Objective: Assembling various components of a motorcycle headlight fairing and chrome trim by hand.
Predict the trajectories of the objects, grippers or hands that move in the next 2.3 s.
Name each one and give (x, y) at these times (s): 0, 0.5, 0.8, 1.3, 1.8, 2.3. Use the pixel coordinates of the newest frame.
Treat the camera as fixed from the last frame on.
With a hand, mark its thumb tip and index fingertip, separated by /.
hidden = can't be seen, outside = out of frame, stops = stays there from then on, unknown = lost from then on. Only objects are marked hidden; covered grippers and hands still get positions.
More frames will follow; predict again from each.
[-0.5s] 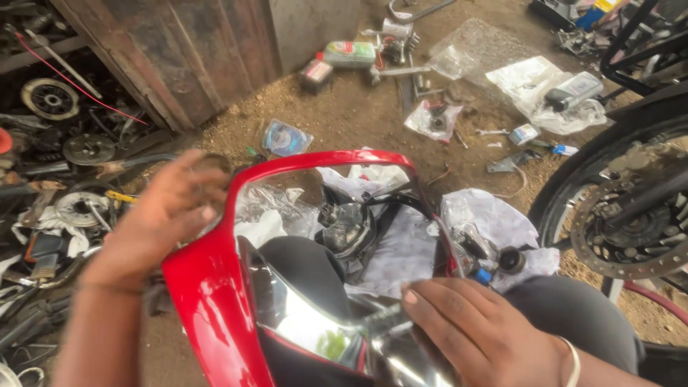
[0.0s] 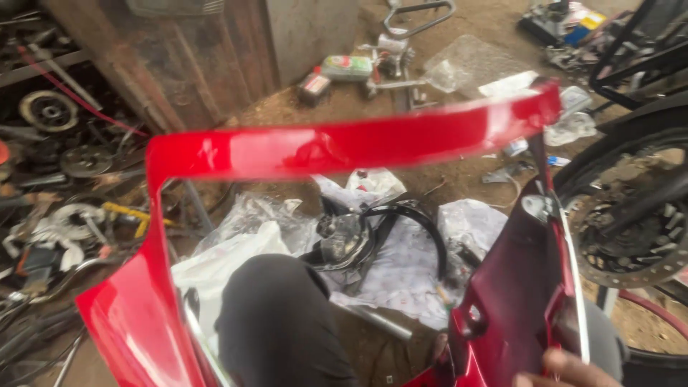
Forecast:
red headlight fairing with chrome trim: (473, 333) (432, 319) (429, 302) (411, 287) (418, 319) (426, 322)
right hand: (519, 377)/(512, 367) (552, 384)/outside (522, 378)/outside (479, 372)/(496, 381) outside outside

